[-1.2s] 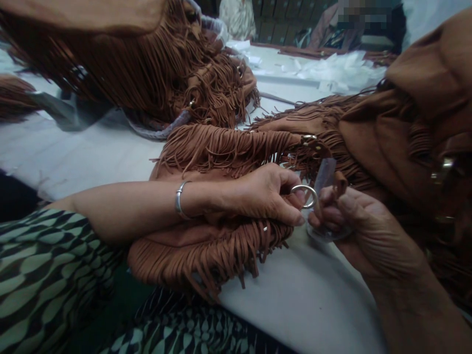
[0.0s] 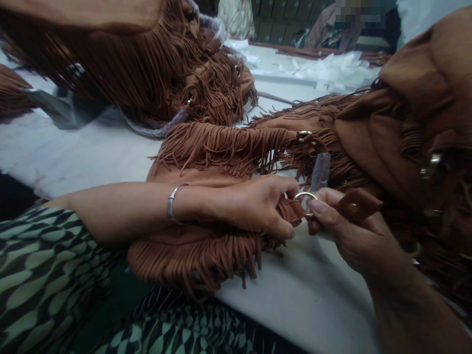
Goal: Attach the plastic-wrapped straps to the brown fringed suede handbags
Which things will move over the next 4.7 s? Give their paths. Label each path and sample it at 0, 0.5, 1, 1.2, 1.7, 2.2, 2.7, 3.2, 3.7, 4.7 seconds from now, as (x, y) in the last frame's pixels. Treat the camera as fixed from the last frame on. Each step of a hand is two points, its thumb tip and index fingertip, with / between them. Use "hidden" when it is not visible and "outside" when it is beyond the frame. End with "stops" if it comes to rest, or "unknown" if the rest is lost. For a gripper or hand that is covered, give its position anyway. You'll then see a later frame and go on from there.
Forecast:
brown fringed suede handbag: (206, 185) (207, 186) (205, 189) (209, 187) (210, 190) (194, 193) (202, 182) (200, 169) (199, 175) (198, 173)
plastic-wrapped brown strap: (319, 177) (320, 175) (325, 186) (326, 189) (328, 187) (334, 192) (338, 186) (314, 166) (315, 174) (311, 173)
metal ring: (305, 206) (304, 202) (308, 226) (311, 225) (315, 224) (311, 208) (311, 184) (300, 182) (299, 186) (301, 189)
left hand: (293, 233)/(296, 213) (293, 234)/(293, 221) (276, 248)/(290, 244) (275, 247)/(295, 245) (316, 238)/(299, 222) (322, 225)/(300, 221) (316, 201)/(294, 182) (295, 191)/(284, 187) (296, 193)/(282, 186) (297, 197)/(284, 190)
right hand: (311, 201)/(315, 222) (312, 191)/(310, 213) (308, 218)/(316, 235) (312, 214)/(318, 232) (315, 212)/(330, 228) (312, 199)/(324, 213) (409, 208)/(325, 231) (330, 186)/(321, 210) (316, 197)/(315, 215) (306, 196)/(305, 214)

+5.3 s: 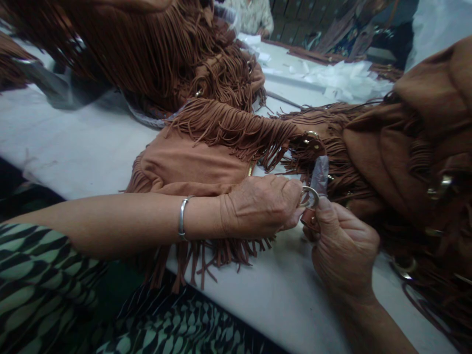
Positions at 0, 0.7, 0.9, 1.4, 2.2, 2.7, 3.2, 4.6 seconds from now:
brown fringed suede handbag: (199, 169) (198, 170) (198, 168) (199, 172) (202, 174) (201, 172) (200, 170) (195, 200)
plastic-wrapped brown strap: (319, 179) (317, 180) (319, 182) (323, 176) (324, 183) (322, 184) (323, 194) (317, 223)
metal ring: (308, 198) (311, 204) (310, 209) (309, 203) (309, 204) (306, 198) (307, 229) (287, 330)
left hand: (301, 206)/(291, 197) (304, 214)/(293, 204) (298, 219)/(292, 208) (301, 211)/(291, 202) (301, 214)/(294, 204) (297, 207)/(291, 200) (290, 234)/(292, 225) (273, 319)/(284, 300)
right hand: (318, 200)/(308, 215) (322, 195)/(316, 214) (321, 197)/(315, 212) (321, 184)/(316, 214) (325, 197)/(314, 222) (317, 202)/(312, 213) (325, 222)/(327, 240) (316, 217)/(318, 226)

